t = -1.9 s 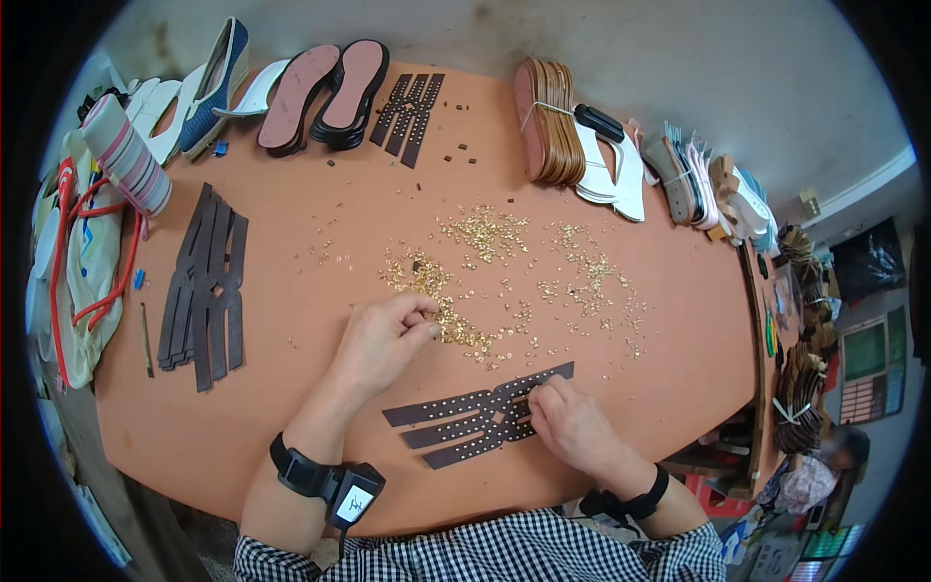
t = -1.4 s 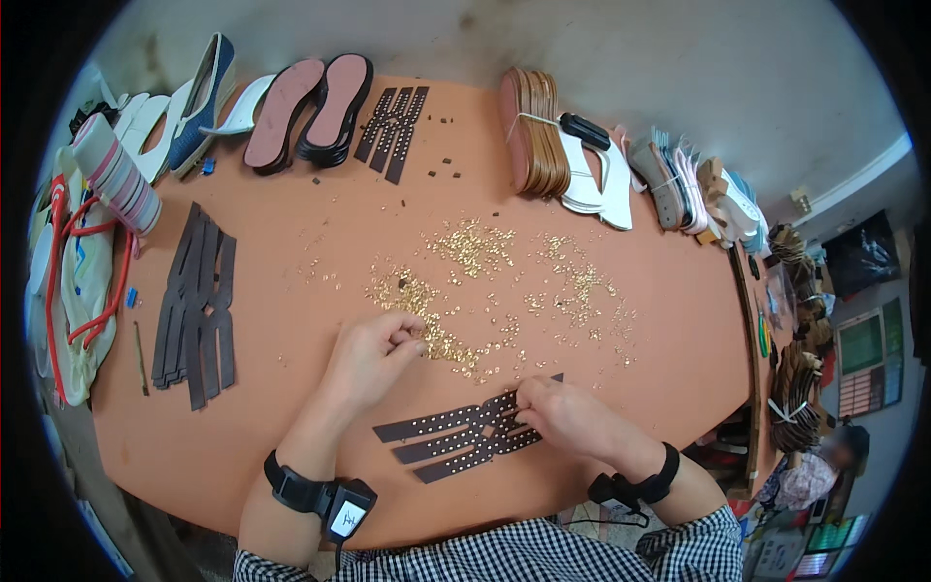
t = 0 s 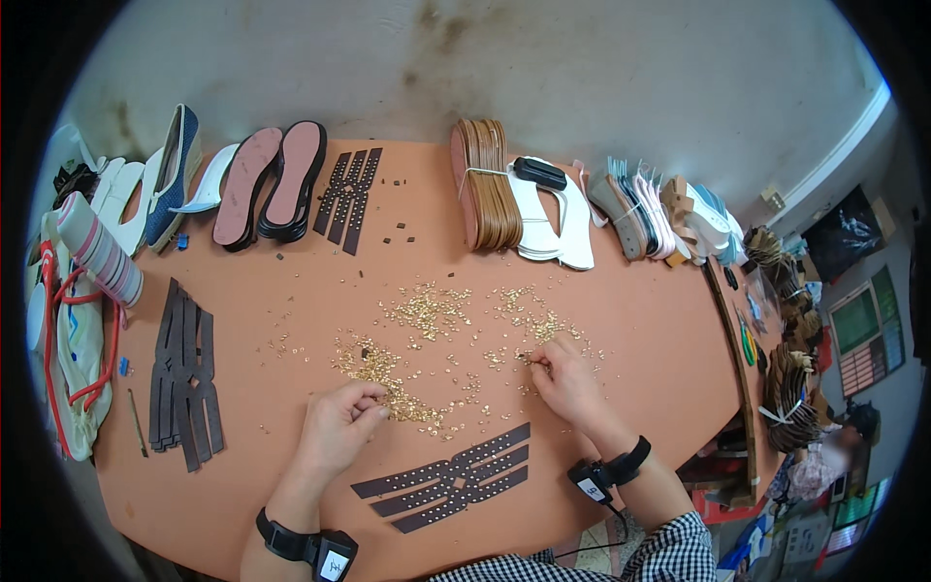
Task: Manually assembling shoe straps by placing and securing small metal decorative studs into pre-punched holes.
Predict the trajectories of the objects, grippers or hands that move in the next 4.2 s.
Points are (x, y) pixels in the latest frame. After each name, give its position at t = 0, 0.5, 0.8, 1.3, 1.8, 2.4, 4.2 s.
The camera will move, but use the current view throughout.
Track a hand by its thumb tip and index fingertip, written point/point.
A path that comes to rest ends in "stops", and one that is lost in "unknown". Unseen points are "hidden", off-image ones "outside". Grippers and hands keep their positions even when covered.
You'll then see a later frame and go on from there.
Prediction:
right hand: (538, 365)/(538, 360) (533, 361)/(536, 360) (537, 379)/(540, 377) (499, 470)/(500, 460) stops

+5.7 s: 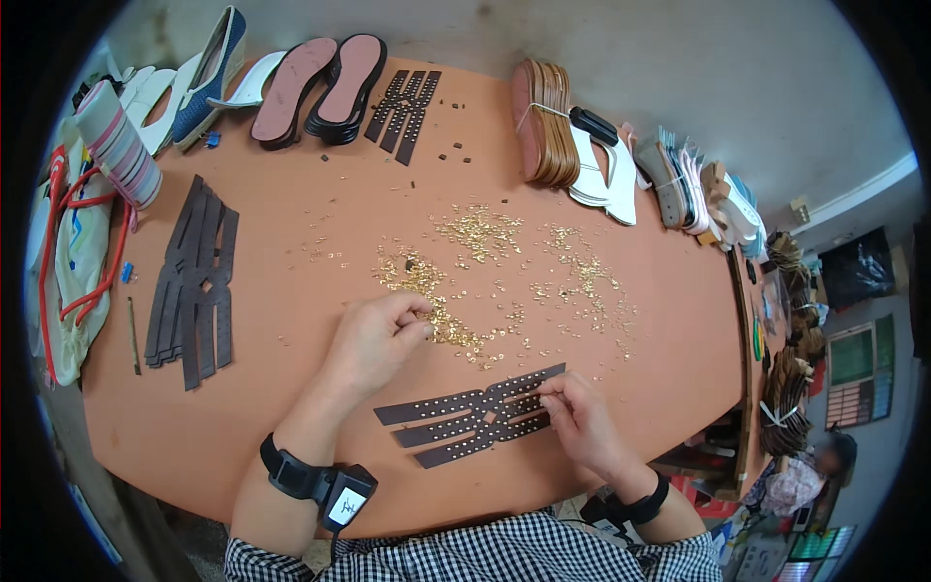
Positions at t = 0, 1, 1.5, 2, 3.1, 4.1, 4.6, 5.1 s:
right hand: (546, 399)/(543, 392) (513, 411)/(519, 404) (581, 349)/(584, 344) (574, 321)/(576, 319) (525, 412)/(525, 401) (521, 407)/(524, 400) (519, 405)/(524, 397) (523, 397)/(530, 388)

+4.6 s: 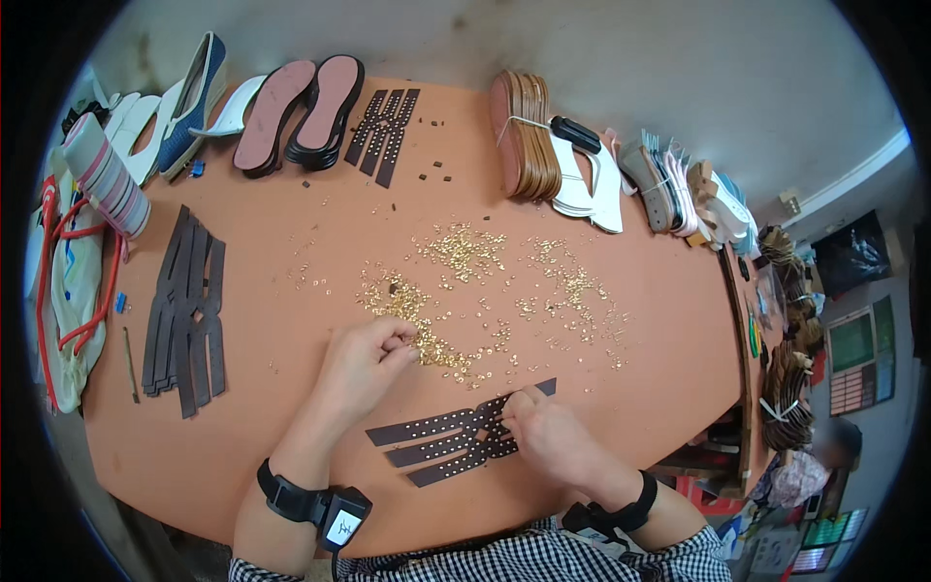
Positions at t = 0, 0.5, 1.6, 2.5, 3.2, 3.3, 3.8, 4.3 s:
left hand: (410, 352)/(407, 336) (412, 347)/(411, 332) (404, 348)/(403, 335) (397, 433)/(386, 416) stops
right hand: (511, 419)/(515, 411) (514, 412)/(520, 403) (540, 347)/(542, 338) (528, 357)/(531, 354) (539, 355)/(537, 349) stops

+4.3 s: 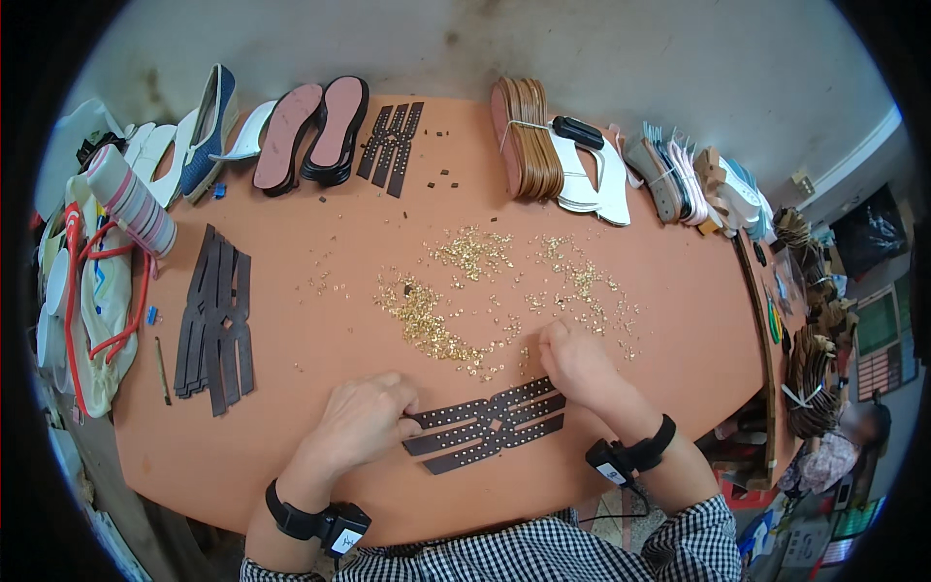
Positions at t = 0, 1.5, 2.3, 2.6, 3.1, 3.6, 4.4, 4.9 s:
right hand: (548, 348)/(551, 341) (532, 425)/(536, 415) (535, 425)/(536, 414) (535, 417)/(539, 407) (530, 415)/(536, 406) (532, 348)/(534, 342) (519, 339)/(523, 333) (575, 379)/(579, 374)

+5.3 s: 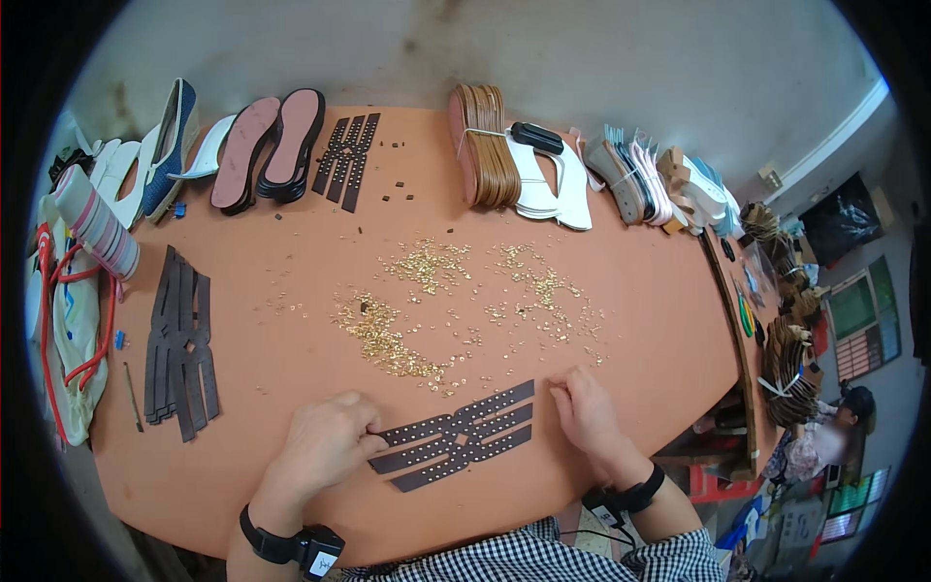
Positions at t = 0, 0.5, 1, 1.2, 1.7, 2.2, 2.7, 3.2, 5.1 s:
right hand: (557, 387)/(556, 381) (551, 387)/(555, 382) (553, 386)/(557, 381) (519, 429)/(522, 423) (501, 441)/(505, 433) (500, 438)/(503, 429) (493, 436)/(500, 425) (497, 356)/(501, 351) (505, 460)/(506, 452)

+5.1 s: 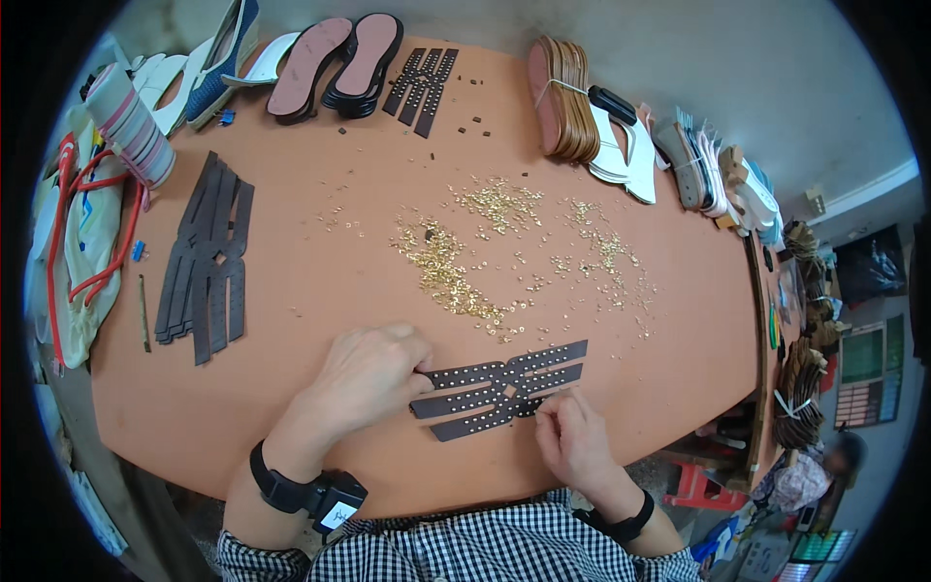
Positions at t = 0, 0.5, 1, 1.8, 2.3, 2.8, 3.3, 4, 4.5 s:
dark brown slotted shoe strap with gold studs: (509, 391) (510, 386) (511, 392) (492, 383) (486, 366) (535, 354) (535, 326) (478, 331) (435, 55)
left hand: (423, 386)/(413, 369) (421, 386)/(414, 364) (423, 393)/(417, 374) (411, 378)/(400, 364) (426, 333)/(419, 332) (510, 330)/(502, 323) (487, 286)/(479, 259) (476, 356)/(474, 313) (437, 60)/(439, 41)
right hand: (542, 420)/(548, 411) (559, 406)/(565, 399) (604, 303)/(606, 294) (577, 375)/(581, 359) (571, 378)/(572, 358) (553, 375)/(596, 324) (550, 316)/(535, 303) (505, 341)/(493, 327) (553, 324)/(543, 320)

